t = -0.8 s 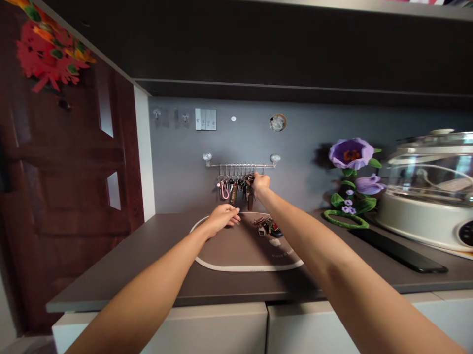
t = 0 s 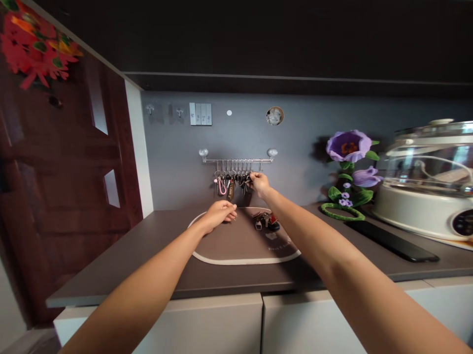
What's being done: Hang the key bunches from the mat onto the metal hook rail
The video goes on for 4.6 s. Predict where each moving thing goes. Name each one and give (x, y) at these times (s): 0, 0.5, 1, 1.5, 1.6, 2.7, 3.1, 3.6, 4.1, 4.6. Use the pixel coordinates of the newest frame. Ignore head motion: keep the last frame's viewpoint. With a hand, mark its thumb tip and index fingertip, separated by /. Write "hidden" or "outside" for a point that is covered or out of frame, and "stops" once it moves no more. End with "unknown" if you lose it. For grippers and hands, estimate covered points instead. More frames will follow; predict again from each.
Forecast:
key bunch with black and green car fob: (267, 222) (267, 222) (267, 222) (270, 223) (270, 225) (266, 213) (266, 207) (264, 206) (263, 204) (255, 210)
left hand: (238, 205)/(235, 211) (241, 216)/(239, 214) (259, 215)/(259, 213) (250, 217)/(251, 214) (249, 216)/(250, 212) (249, 209)/(252, 205) (254, 209)/(256, 203) (251, 205)/(256, 200) (247, 199)/(249, 201) (246, 193)/(249, 195)
right hand: (250, 174)/(250, 175) (257, 186)/(257, 183) (276, 205)/(277, 199) (270, 226)/(270, 225) (268, 229)/(271, 226) (275, 214)/(272, 204) (275, 209)/(274, 197) (276, 210)/(274, 196) (275, 208)/(274, 195) (266, 216)/(266, 206)

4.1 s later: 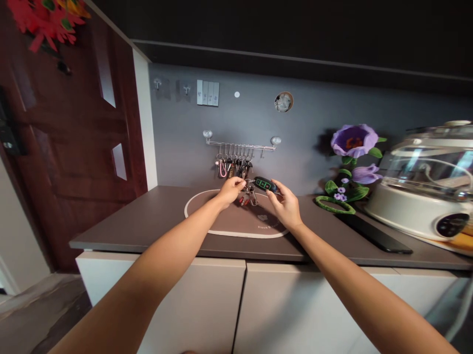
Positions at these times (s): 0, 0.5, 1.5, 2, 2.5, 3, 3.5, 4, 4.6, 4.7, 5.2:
key bunch with black and green car fob: (259, 188) (251, 193) (245, 193) (259, 173) (260, 168) (256, 168) (254, 172) stops
left hand: (245, 183)/(246, 184) (244, 177)/(247, 179) (245, 175)/(243, 175) (238, 177)/(239, 179) (239, 178)/(241, 182) (239, 177)/(240, 182) (239, 179)/(239, 183) (243, 188)/(243, 188) (245, 195)/(244, 194) stops
right hand: (269, 193)/(271, 181) (260, 199)/(262, 191) (246, 178)/(245, 181) (260, 160)/(259, 161) (262, 155)/(262, 157) (259, 154)/(258, 156) (255, 159)/(255, 162) (262, 174)/(262, 171) (251, 201)/(254, 202) (251, 200)/(254, 202) (251, 197)/(253, 198)

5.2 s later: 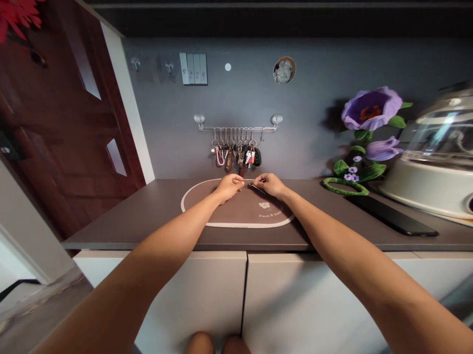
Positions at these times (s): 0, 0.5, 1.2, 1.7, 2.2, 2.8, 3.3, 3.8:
small key with red tag: (254, 185) (254, 180) (270, 162) (270, 142) (266, 144) stops
left hand: (245, 184)/(244, 182) (245, 184)/(244, 181) (247, 184)/(246, 183) (246, 184)/(247, 184) (247, 184)/(246, 183) (247, 183)/(246, 183) (244, 174)/(239, 170) (227, 190)/(213, 154)
right hand: (252, 184)/(255, 186) (255, 173)/(258, 174) (271, 154)/(272, 157) (270, 138)/(272, 136) (262, 141)/(264, 140) (263, 151)/(265, 149) (264, 171)/(267, 172) (257, 183)/(271, 155)

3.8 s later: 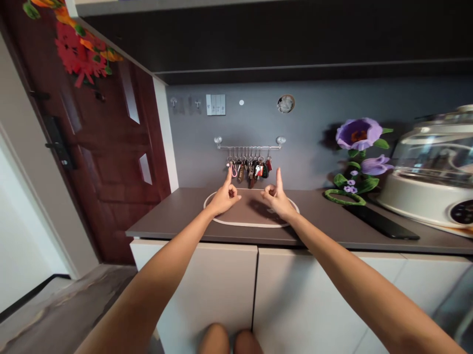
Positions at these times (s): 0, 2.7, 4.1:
key bunch with black and green car fob: (262, 170) (259, 177) (273, 198)
key bunch with pink strap: (233, 169) (234, 173) (226, 206)
key bunch with black-headed keys: (248, 168) (250, 176) (236, 199)
left hand: (241, 198)/(230, 170) (234, 165)/(236, 165) (210, 180)/(210, 202)
right hand: (264, 193)/(275, 171) (259, 166)/(257, 168) (260, 181)/(257, 202)

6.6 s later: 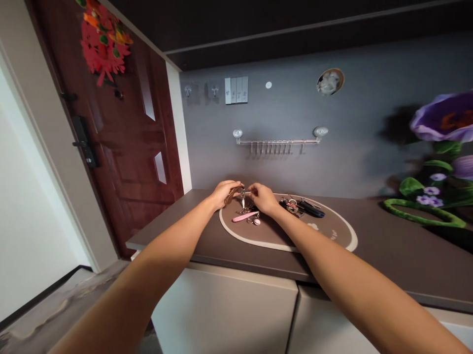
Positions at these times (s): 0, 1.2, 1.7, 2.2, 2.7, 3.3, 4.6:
key bunch with tan leather fob: (239, 195) (241, 201) (242, 201) (242, 196) (247, 166) (246, 168) (247, 170)
left hand: (240, 183)/(241, 184) (244, 186)/(244, 188) (249, 185)/(248, 187) (245, 179)/(244, 180) (237, 178)/(239, 180) (240, 181)/(240, 184) (250, 202)/(250, 204)
right hand: (250, 194)/(247, 191) (256, 178)/(254, 182) (251, 180)/(251, 182) (249, 178)/(250, 184) (255, 153)/(254, 156) (254, 156)/(253, 158) (261, 196)/(257, 193)

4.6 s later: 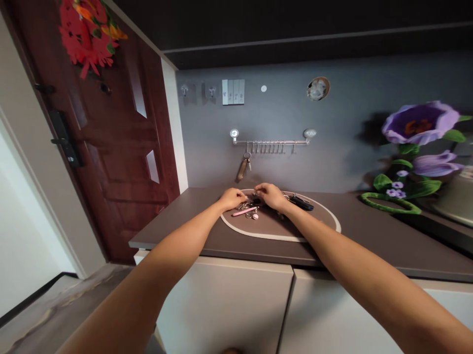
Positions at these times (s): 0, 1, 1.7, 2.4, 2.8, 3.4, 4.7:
small bunch of silver keys: (249, 204) (250, 202) (247, 196) (251, 193) (255, 184) (251, 161) (253, 164)
left hand: (247, 199)/(247, 201) (248, 196)/(246, 196) (246, 184)/(244, 186) (249, 185)/(246, 185) (246, 190)/(245, 193) (246, 193)/(245, 197) (245, 196)/(245, 195)
right hand: (257, 193)/(254, 190) (254, 197)/(250, 196) (247, 189)/(246, 188) (251, 185)/(252, 186) (255, 174)/(257, 178) (255, 154)/(255, 152) (257, 167)/(257, 164)

